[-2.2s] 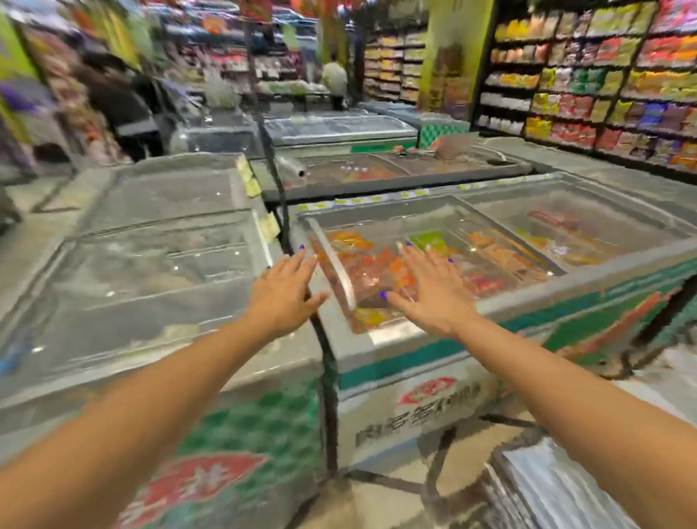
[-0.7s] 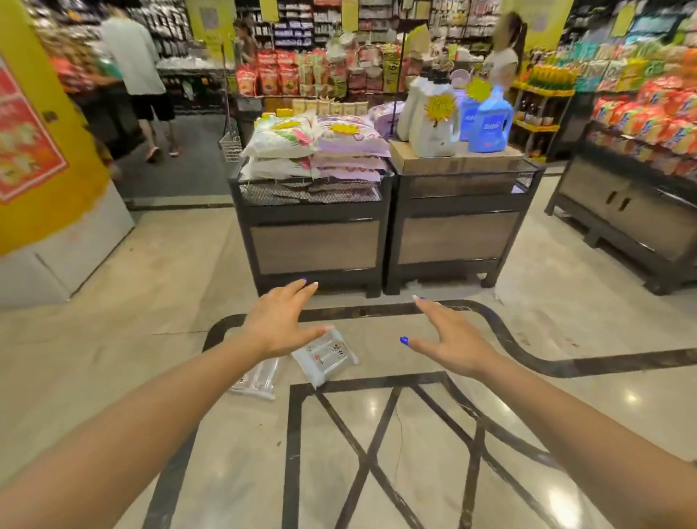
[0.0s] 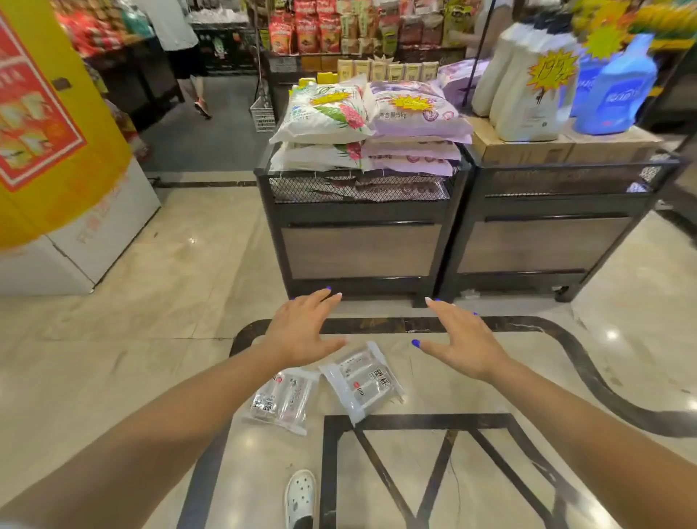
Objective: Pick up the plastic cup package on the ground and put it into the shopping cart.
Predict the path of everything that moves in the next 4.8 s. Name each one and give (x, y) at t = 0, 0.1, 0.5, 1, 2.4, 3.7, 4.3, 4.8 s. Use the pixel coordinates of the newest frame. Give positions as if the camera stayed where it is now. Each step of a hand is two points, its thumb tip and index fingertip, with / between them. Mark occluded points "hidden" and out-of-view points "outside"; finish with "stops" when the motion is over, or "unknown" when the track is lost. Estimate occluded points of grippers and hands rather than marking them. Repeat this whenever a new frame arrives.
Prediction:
clear pack of plastic cups: (363, 381) (363, 381) (363, 381) (363, 381) (380, 330) hidden hidden hidden
left hand: (349, 335)/(340, 289) (339, 305)/(334, 265) (342, 294)/(344, 272) (341, 358)/(341, 339) (345, 336)/(337, 320) unknown
right hand: (417, 339)/(428, 297) (397, 312)/(413, 279) (375, 301)/(397, 279) (362, 383)/(378, 370) (389, 356)/(425, 350) unknown

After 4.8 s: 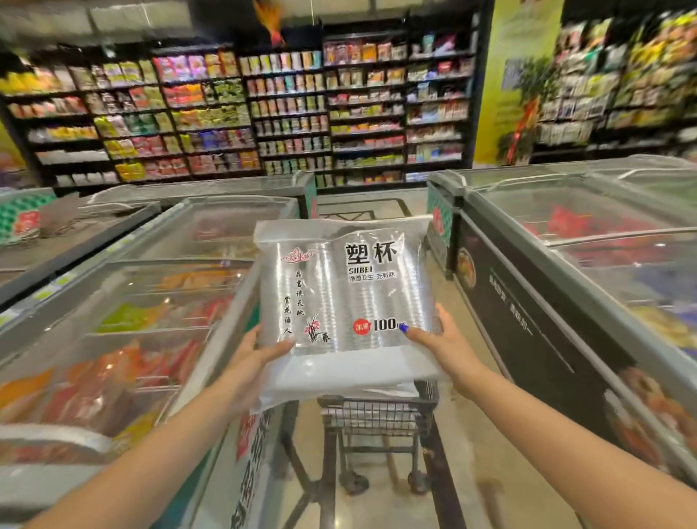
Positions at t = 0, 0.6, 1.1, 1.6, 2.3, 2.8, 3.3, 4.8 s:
clear pack of plastic cups: (346, 308) (365, 224) (359, 220) (360, 227) (368, 215) hidden hidden hidden
left hand: (293, 341)/(273, 317) (336, 238)/(323, 241) (341, 224)/(329, 238) (341, 233)/(329, 244) (446, 237)/(452, 213) outside unknown
right hand: (397, 327)/(422, 297) (394, 239)/(411, 223) (384, 235)/(389, 227) (383, 237)/(390, 236) (458, 233)/(482, 214) outside unknown

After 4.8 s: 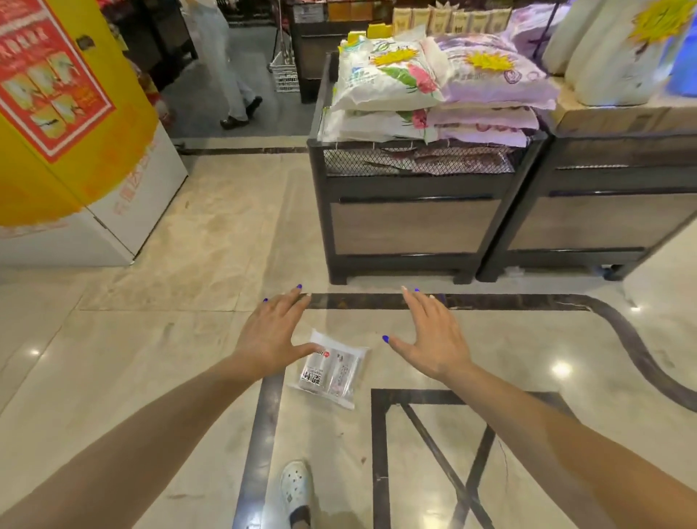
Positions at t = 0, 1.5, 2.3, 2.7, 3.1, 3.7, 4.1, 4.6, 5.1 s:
clear pack of plastic cups: (329, 369) (328, 367) (326, 325) (338, 269) (448, 278) hidden hidden hidden hidden
left hand: (323, 342)/(308, 289) (314, 370)/(299, 351) (305, 335)/(294, 319) (305, 279)/(295, 250) (394, 277)/(395, 231) outside unknown
right hand: (388, 332)/(408, 286) (337, 379)/(358, 365) (348, 343)/(373, 326) (368, 292)/(399, 282) (476, 340)/(548, 319) unknown

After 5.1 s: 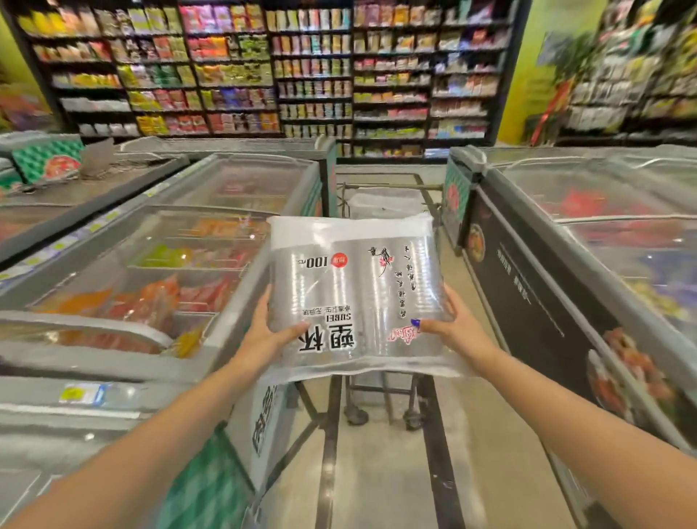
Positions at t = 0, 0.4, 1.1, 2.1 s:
clear pack of plastic cups: (357, 297) (380, 230) (384, 214) (393, 216)
left hand: (319, 323)/(277, 280) (349, 239)/(321, 215) (364, 211)/(349, 204) (375, 210)/(360, 205)
right hand: (411, 326)/(434, 280) (412, 248)/(434, 227) (411, 219)/(417, 209) (414, 217)/(425, 214)

